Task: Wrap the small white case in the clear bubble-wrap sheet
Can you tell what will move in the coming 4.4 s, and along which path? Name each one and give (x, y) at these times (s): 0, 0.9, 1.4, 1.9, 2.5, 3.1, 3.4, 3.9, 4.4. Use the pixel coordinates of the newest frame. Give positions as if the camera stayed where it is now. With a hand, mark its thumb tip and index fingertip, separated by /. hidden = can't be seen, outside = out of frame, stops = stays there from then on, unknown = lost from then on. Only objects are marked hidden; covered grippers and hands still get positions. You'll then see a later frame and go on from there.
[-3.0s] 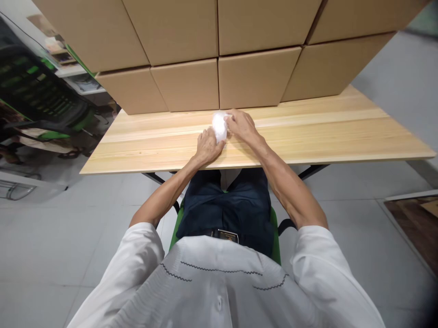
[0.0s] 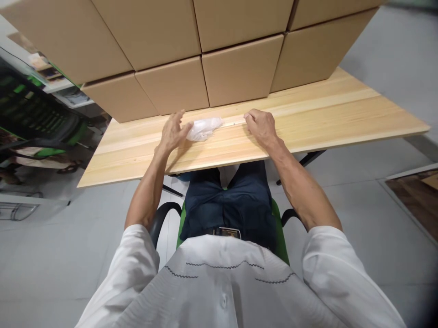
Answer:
clear bubble-wrap bundle: (202, 129) (206, 126) (180, 113) (188, 116) (187, 117) (172, 122) (171, 115) (177, 119) (179, 124)
left hand: (193, 119)/(185, 112) (203, 133)/(199, 127) (186, 104)/(178, 114) (193, 114)/(182, 116) unknown

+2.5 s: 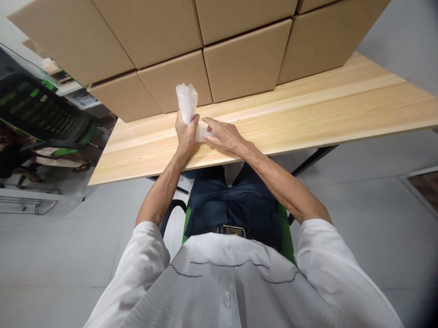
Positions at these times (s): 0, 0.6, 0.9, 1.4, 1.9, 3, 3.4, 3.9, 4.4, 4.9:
clear bubble-wrap bundle: (190, 114) (174, 119) (173, 113) (180, 117) (182, 122) (177, 123) (179, 123) (182, 123) (181, 122) (176, 121)
right hand: (207, 137)/(200, 124) (211, 136)/(208, 134) (196, 133)/(198, 126) (204, 126)/(201, 130) (204, 127)/(205, 129) (206, 132)/(205, 123) (207, 132)/(209, 125) (201, 125)/(208, 120) (212, 110)/(217, 124) (235, 111)/(231, 120)

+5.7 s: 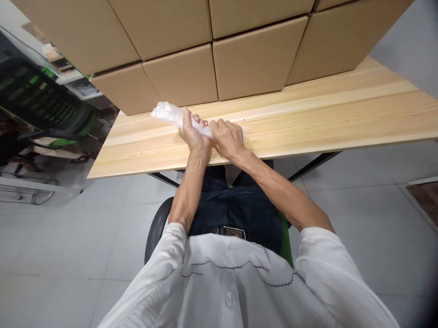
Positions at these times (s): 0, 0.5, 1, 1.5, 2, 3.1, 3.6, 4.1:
clear bubble-wrap bundle: (197, 127) (197, 127) (208, 117) (218, 124) (224, 127) (217, 130) (217, 129) (219, 126)
left hand: (170, 98)/(189, 112) (187, 93)/(194, 115) unknown
right hand: (217, 131)/(211, 130) (216, 134)/(214, 132) (217, 136)/(217, 129) (218, 136)/(221, 129) (232, 137)/(231, 126) (220, 135)/(215, 126) (221, 137)/(214, 124) (226, 133)/(220, 118)

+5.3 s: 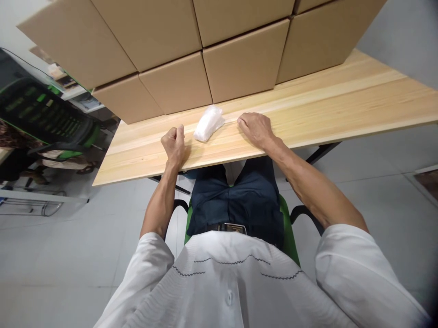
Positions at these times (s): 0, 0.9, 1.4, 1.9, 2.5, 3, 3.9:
left hand: (180, 122)/(179, 142) (224, 124)/(219, 112) (225, 129)/(219, 115) (224, 131)/(220, 117) (209, 108)/(204, 94) (224, 122)/(217, 110) (216, 123)/(206, 112)

